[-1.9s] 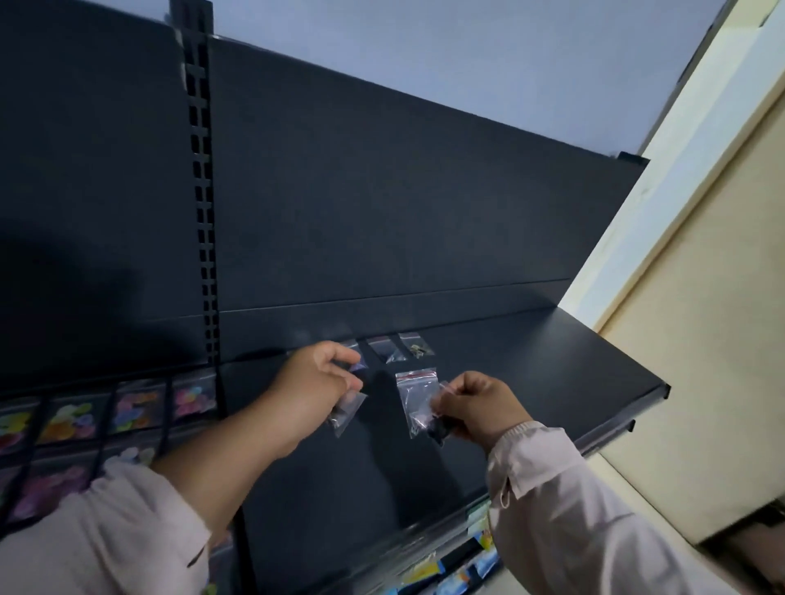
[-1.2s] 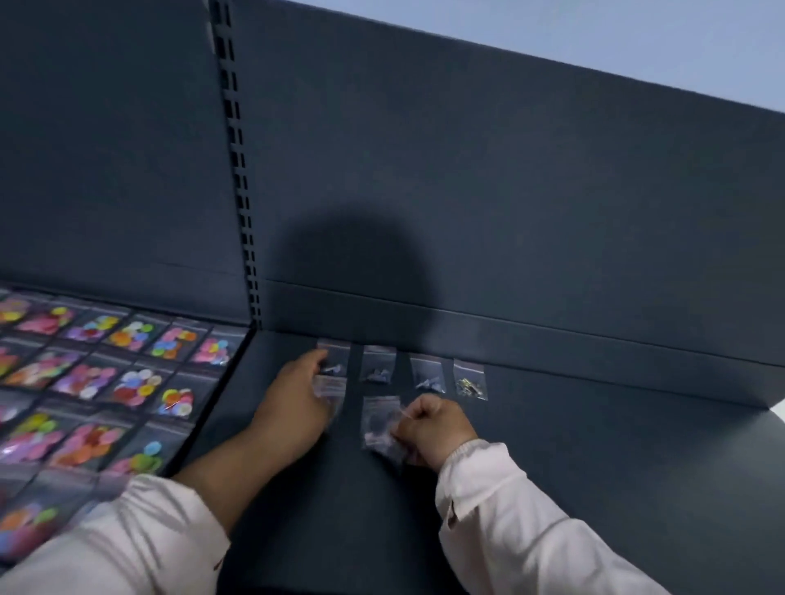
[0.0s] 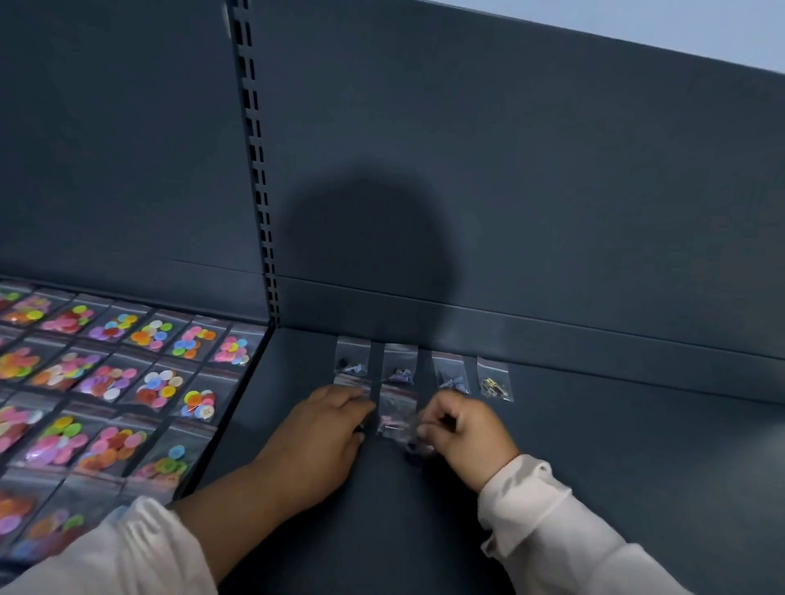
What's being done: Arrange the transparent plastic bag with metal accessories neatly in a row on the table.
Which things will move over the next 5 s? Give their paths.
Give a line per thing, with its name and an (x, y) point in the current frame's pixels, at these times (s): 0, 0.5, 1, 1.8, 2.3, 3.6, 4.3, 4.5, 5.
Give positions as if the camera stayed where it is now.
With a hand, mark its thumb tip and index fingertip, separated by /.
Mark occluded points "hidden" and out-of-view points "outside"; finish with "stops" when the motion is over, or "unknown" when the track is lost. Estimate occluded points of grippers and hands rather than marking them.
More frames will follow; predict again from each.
clear zip bag with black metal parts: (420, 439) (448, 422) (453, 414) (442, 419) (448, 415) stops
left hand: (365, 427)/(380, 390) (416, 451)/(422, 398) (423, 455)/(424, 399) (434, 404)/(419, 360) (436, 403)/(425, 357) (410, 445)/(399, 389) outside outside outside
right hand: (421, 429)/(427, 433) (456, 439)/(439, 409) (452, 460)/(431, 425) (443, 407)/(440, 370) (475, 388)/(471, 359) (440, 444)/(427, 404) outside outside outside

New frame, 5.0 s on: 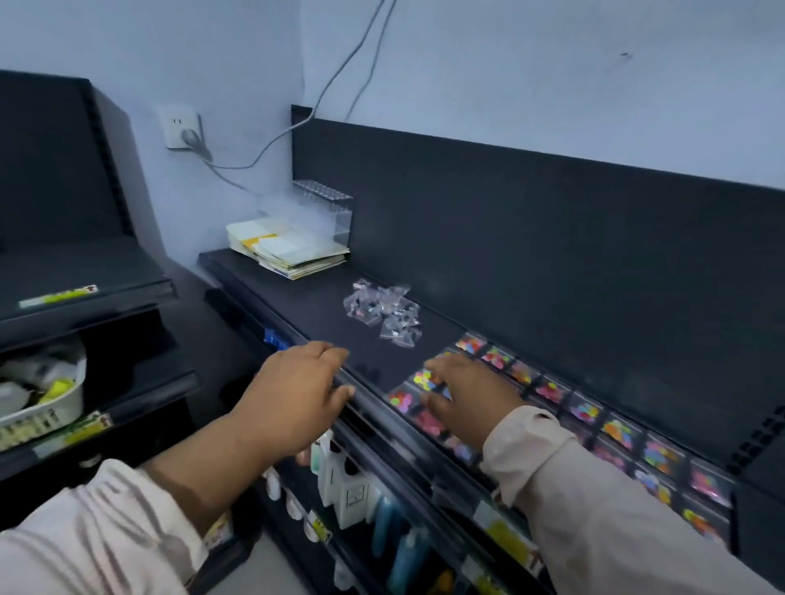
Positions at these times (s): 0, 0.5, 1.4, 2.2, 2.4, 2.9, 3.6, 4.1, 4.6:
clear zip bag with silver metal parts: hidden hidden (409, 332) (403, 325) (404, 322) (416, 345) outside outside outside
clear zip bag with pink-tipped metal parts: hidden hidden (362, 302) (357, 306) (363, 288) (395, 312) (586, 580) outside outside
left hand: (358, 381)/(353, 338) (368, 324)/(364, 305) (366, 314)/(373, 306) (361, 316)/(363, 317) (371, 306)/(366, 304) (423, 321)/(427, 329) outside outside outside
right hand: (423, 390)/(422, 357) (411, 337)/(411, 325) (401, 336)/(413, 330) (406, 327)/(402, 317) (409, 322)/(406, 312) (418, 334)/(420, 330) outside outside outside

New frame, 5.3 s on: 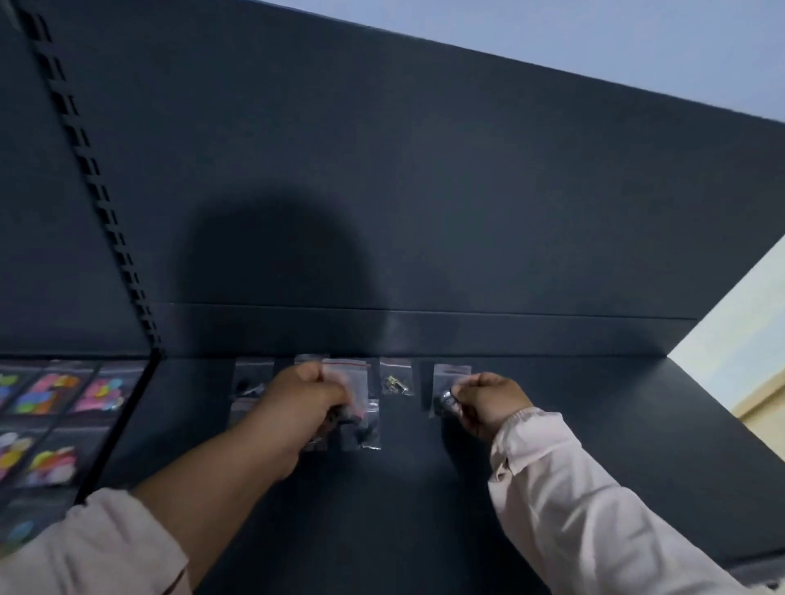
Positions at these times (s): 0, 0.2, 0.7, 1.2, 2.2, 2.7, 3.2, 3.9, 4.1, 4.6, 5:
clear zip bag with silver metal parts: (449, 389) (446, 376) (435, 378) stops
clear zip bag with pink-tipped metal parts: (346, 389) (347, 401) (373, 401) (415, 388) (478, 374) stops
left hand: (346, 400)/(348, 390) (352, 414)/(355, 400) (378, 404)/(386, 394) (424, 388)/(428, 377) (475, 423)/(460, 375) (474, 422)/(462, 370) (366, 421)/(346, 367) unknown
right hand: (452, 394)/(458, 389) (448, 379)/(453, 373) (444, 395)/(428, 375) (440, 379)/(439, 383) (492, 415)/(474, 391) (484, 402)/(471, 371) (400, 406)/(387, 371) outside unknown

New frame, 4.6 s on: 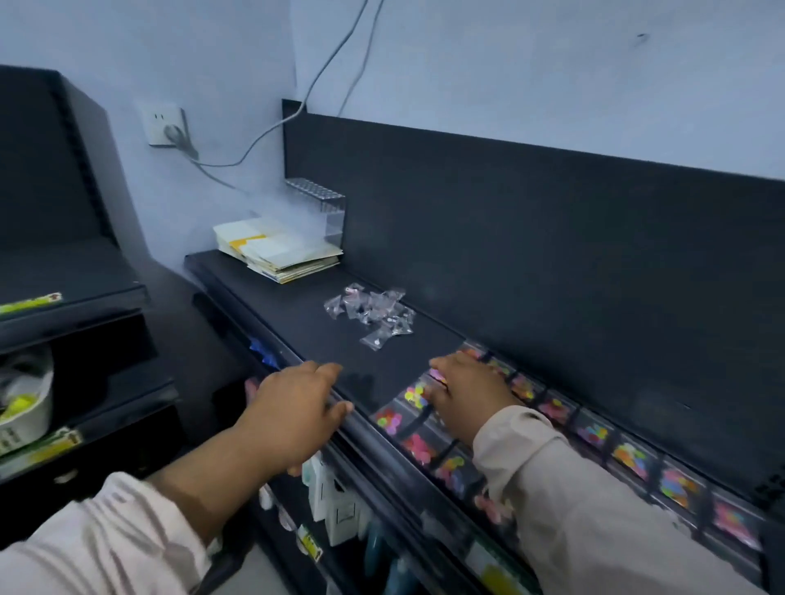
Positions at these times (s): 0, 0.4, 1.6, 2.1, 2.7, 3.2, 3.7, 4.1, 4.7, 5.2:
clear zip bag with metal clasps: hidden (397, 315) (397, 308) (434, 334) outside outside outside outside outside outside
clear zip bag with white-tipped metal parts: (375, 337) (375, 337) (367, 309) (397, 326) (522, 583) outside outside outside outside outside
left hand: (355, 397)/(343, 359) (367, 336)/(357, 327) (382, 307)/(385, 304) (427, 328)/(430, 326) outside/(582, 580) outside outside outside outside outside
right hand: (427, 383)/(429, 362) (413, 328)/(422, 322) (395, 314)/(400, 303) (431, 343)/(433, 333) outside outside outside outside outside outside

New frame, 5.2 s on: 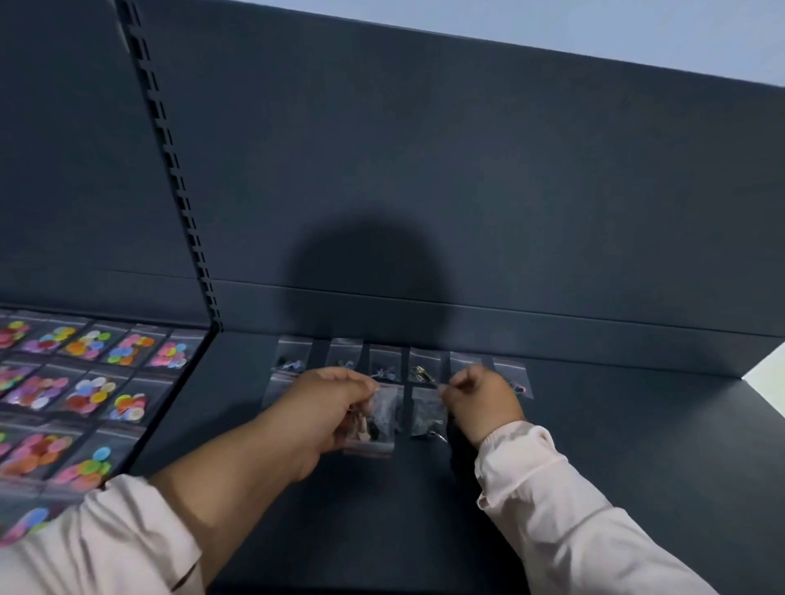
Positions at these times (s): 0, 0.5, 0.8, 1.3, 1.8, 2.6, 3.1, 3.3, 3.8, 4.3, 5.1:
clear zip bag with white-tipped metal parts: (373, 422) (435, 429) (461, 420) (493, 426) (477, 413) (473, 416) stops
left hand: (371, 386)/(382, 388) (425, 391)/(435, 396) (444, 396)/(456, 399) (436, 402)/(443, 398) (445, 431)/(455, 402) (417, 427)/(420, 377) (128, 462)/(126, 394) outside outside outside outside
right hand: (438, 387)/(445, 391) (453, 402)/(452, 400) (468, 451)/(461, 396) (511, 409)/(511, 387) (478, 445)/(464, 434) (448, 427)/(439, 404) (185, 448)/(185, 390) outside outside outside outside

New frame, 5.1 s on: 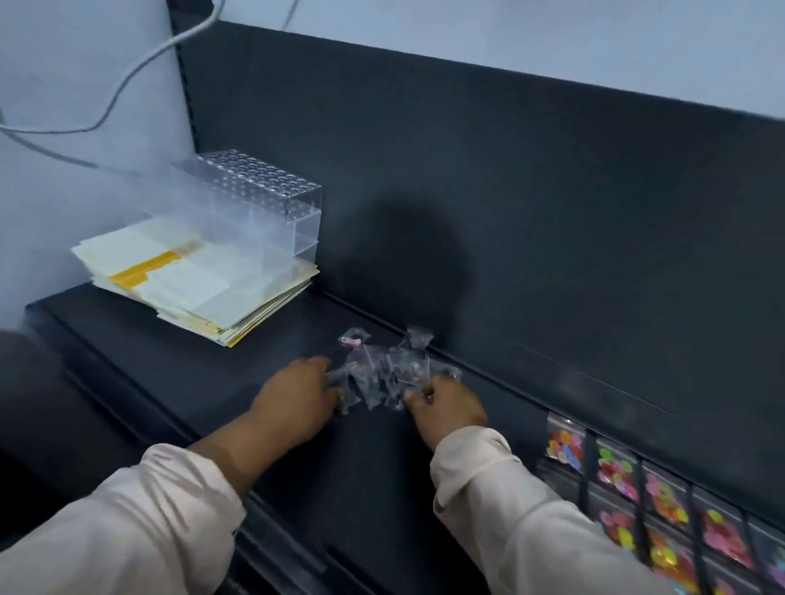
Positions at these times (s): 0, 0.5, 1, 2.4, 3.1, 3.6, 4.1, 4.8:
clear zip bag with metal buckle parts: (411, 390) (405, 395) (472, 433) hidden hidden outside outside outside
clear zip bags with pink and silver parts: (343, 386) (354, 376) (414, 405) hidden hidden hidden hidden outside
left hand: (338, 389)/(326, 385) (344, 382)/(332, 380) (419, 398)/(420, 394) unknown
right hand: (408, 390)/(422, 392) (401, 408)/(411, 385) (449, 449)/(463, 431) unknown

